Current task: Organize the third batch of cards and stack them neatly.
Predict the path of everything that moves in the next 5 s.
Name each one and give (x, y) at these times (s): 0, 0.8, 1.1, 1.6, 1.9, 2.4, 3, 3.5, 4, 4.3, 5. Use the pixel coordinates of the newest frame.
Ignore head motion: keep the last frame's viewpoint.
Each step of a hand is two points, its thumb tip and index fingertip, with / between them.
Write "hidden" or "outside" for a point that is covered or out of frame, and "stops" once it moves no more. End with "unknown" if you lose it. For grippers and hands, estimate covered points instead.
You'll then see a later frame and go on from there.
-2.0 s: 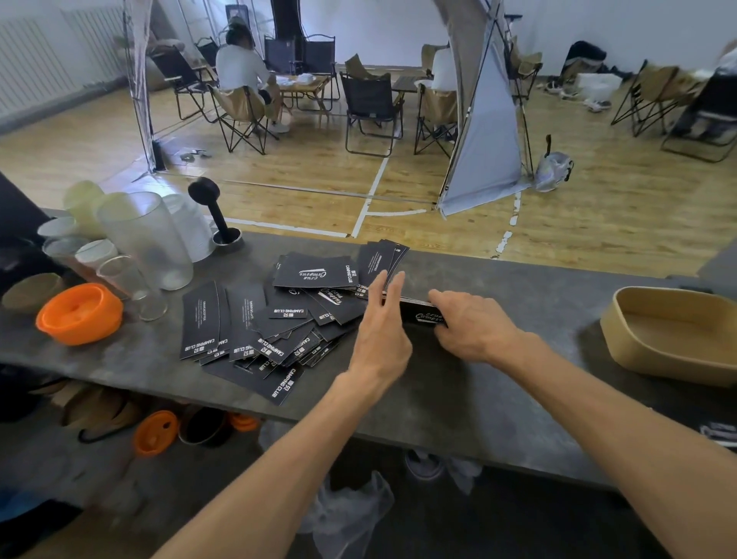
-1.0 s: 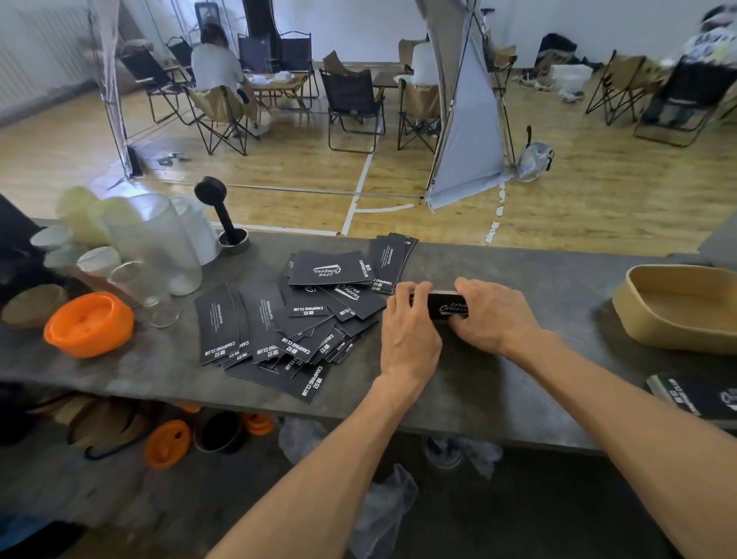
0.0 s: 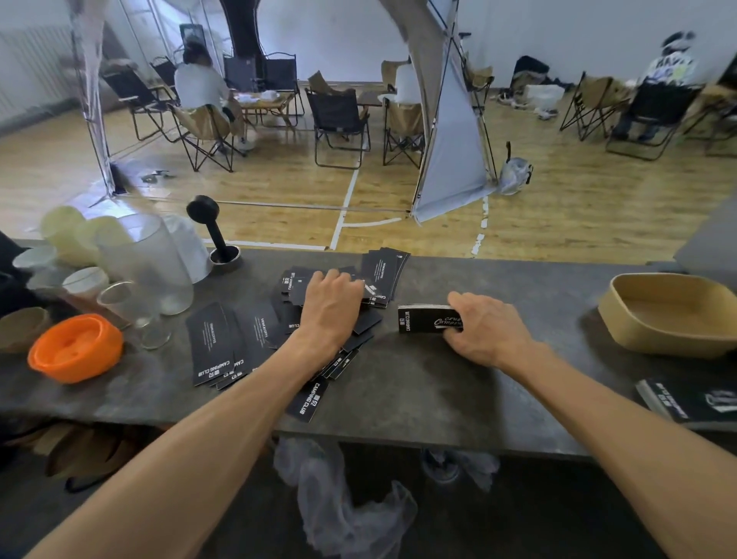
black card: (328, 286) (425, 299) (417, 331) (419, 318) hidden hidden hidden hidden hidden hidden hidden
black card: hidden (327, 290) (327, 290) (327, 290) (327, 290) (330, 285) (360, 273) (406, 302) (434, 308) hidden hidden
left hand: (341, 300)/(349, 303) (377, 281)/(388, 292) (381, 300)/(393, 303) (367, 317)/(382, 309) (402, 334)/(418, 286) (352, 296)/(351, 276) (373, 291)/(355, 264) (395, 274)/(377, 291) (414, 288)/(402, 299) (427, 295)/(421, 293) (365, 301)/(353, 273)
right hand: (444, 323)/(456, 314) (454, 327)/(453, 315) (452, 332)/(458, 317) (467, 338)/(461, 321) (453, 327)/(456, 317) (442, 321)/(455, 306) (441, 319)/(454, 305) (446, 325)/(454, 308) (446, 323)/(453, 310) stops

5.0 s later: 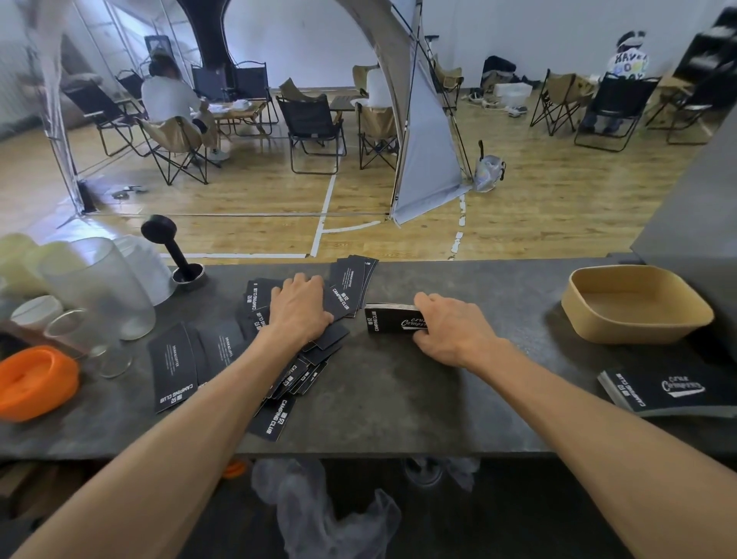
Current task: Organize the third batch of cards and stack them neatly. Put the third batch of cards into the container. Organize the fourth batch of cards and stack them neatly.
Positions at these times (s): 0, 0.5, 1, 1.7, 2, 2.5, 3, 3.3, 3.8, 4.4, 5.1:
stack of black cards: (397, 319) (401, 318) (396, 317) (410, 324) (425, 318) (632, 341) (653, 383) (653, 383) (649, 378) (634, 384) (634, 384)
stack of black cards: hidden hidden hidden hidden hidden hidden hidden hidden hidden (357, 314) (302, 305)
black card: (317, 305) (346, 298) (389, 318) hidden hidden hidden hidden hidden hidden hidden hidden
left hand: (332, 312)/(319, 284) (325, 288)/(322, 259) (370, 319)/(352, 312) (385, 334)/(394, 308) (409, 340)/(412, 301) (643, 368)/(631, 306) (669, 407)/(649, 375) (659, 414)/(660, 381) (658, 412)/(650, 378) (495, 325)/(485, 325) (297, 331)/(279, 299)
right hand: (416, 325)/(421, 312) (417, 325)/(423, 313) (407, 325)/(421, 314) (416, 329)/(426, 317) (427, 324)/(440, 316) (661, 337)/(681, 311) (707, 417)/(694, 375) (704, 420)/(698, 380) (700, 418)/(695, 377) (567, 345)/(576, 336) (359, 332)/(369, 325)

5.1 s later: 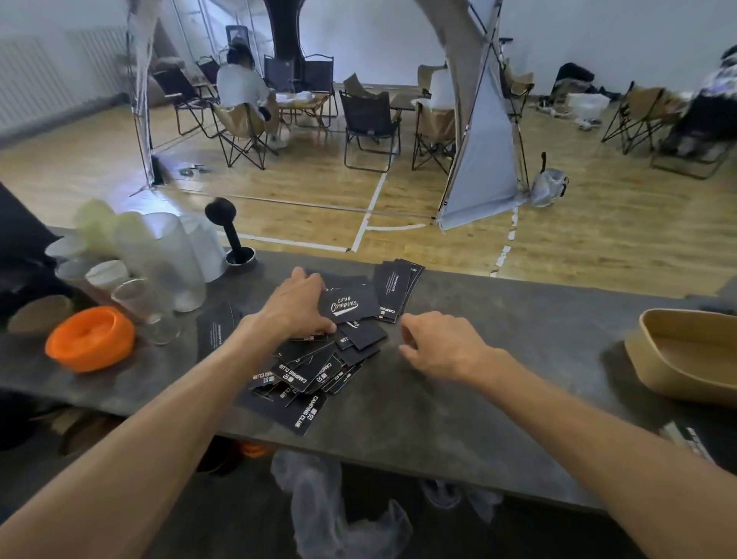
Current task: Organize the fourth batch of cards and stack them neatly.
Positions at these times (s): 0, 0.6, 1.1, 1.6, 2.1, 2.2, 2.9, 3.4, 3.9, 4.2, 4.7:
stack of black cards: (346, 304) (451, 320) (455, 325) (456, 321) (452, 321) (452, 321) (462, 320) (452, 318) (452, 319) (458, 321) (465, 322)
black card: hidden (335, 289) (341, 291) (339, 295) (352, 282) (373, 293) hidden hidden hidden hidden hidden
black card: hidden hidden hidden hidden hidden hidden (339, 283) (344, 287) (347, 286) (412, 298) hidden
left hand: (337, 328)/(323, 294) (426, 319)/(430, 320) (318, 303)/(316, 274) (319, 301)/(318, 282) (322, 281)/(328, 284) (343, 292)/(354, 291) (440, 325)/(443, 318) (325, 296)/(328, 273) (341, 305)/(330, 271) (373, 292)/(395, 284) (435, 317)/(449, 291)
right hand: (399, 341)/(410, 335) (464, 316)/(466, 313) (470, 328)/(470, 325) stops

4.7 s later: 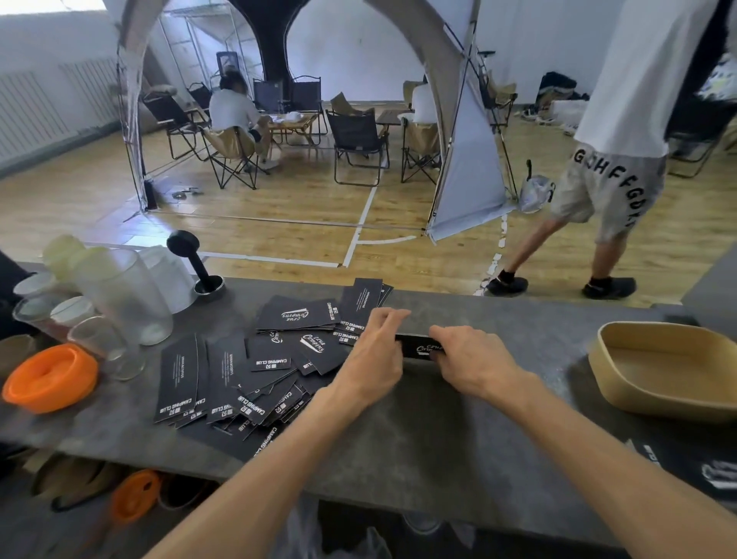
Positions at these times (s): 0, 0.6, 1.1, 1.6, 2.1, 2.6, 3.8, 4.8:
black card: (297, 315) (312, 315) (349, 328) (384, 338) hidden hidden hidden hidden
black card: hidden hidden hidden (292, 316) (292, 316) (317, 314) (392, 350) hidden
left hand: (394, 341)/(409, 313) (309, 334)/(304, 297) (366, 342)/(371, 289) (346, 330)/(339, 333) (363, 321)/(366, 322) (317, 331)/(304, 307) (360, 351)/(343, 354) (328, 309)/(331, 297)
right hand: (431, 345)/(431, 341) (432, 345)/(435, 343) (431, 346)/(437, 346) (432, 364)/(437, 351) (427, 341)/(432, 341) (427, 345)/(433, 343) (430, 366)/(434, 351) (433, 348)/(434, 343)

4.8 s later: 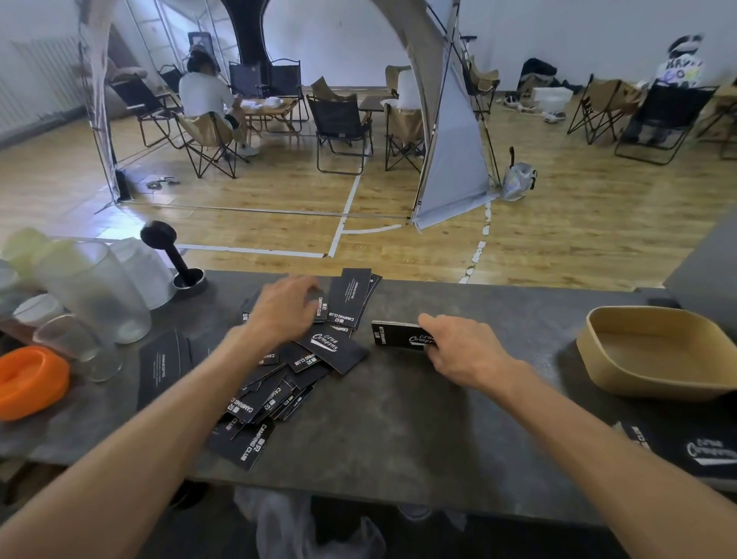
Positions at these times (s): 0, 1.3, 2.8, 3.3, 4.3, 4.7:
black card: hidden (284, 311) (294, 308) (396, 332) hidden hidden
left hand: (317, 300)/(319, 289) (375, 337)/(359, 338) (298, 331)/(273, 304) (369, 320)/(376, 317) (389, 316)/(395, 300) (272, 326)/(256, 312)

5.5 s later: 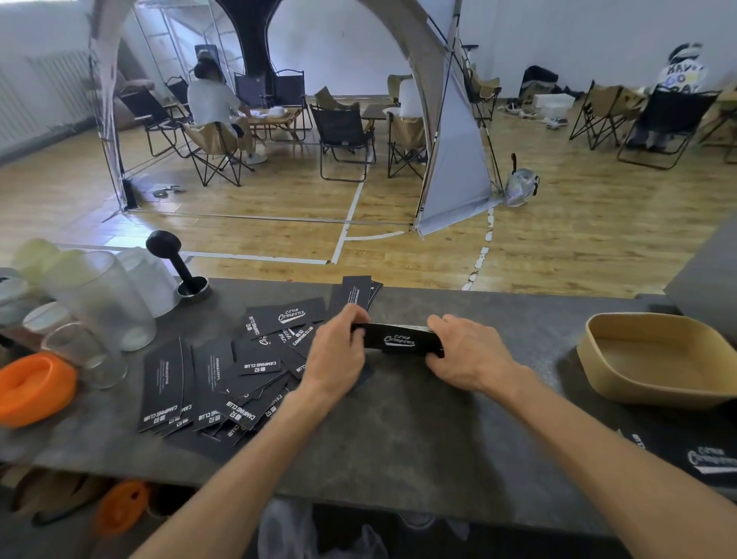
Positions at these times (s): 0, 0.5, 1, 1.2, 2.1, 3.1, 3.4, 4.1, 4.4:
black card: (288, 316) (288, 316) (305, 311) (293, 312) hidden hidden hidden hidden hidden
black card: (332, 358) (332, 358) (332, 358) (332, 358) (332, 358) (346, 378) (377, 334) hidden hidden
left hand: (357, 330)/(368, 325) (387, 349)/(399, 303) (285, 312)/(287, 290) (277, 329)/(263, 305) (403, 332)/(404, 306) (332, 330)/(328, 327) (337, 317)/(336, 321) (409, 377)/(396, 320) (405, 376)/(398, 322)
right hand: (423, 347)/(433, 336) (421, 332)/(429, 327) (422, 335)/(433, 329) (423, 334)/(433, 329) (422, 337)/(433, 332) (425, 341)/(437, 335) (425, 329)/(440, 342) (423, 342)/(437, 337) (425, 347)/(433, 338)

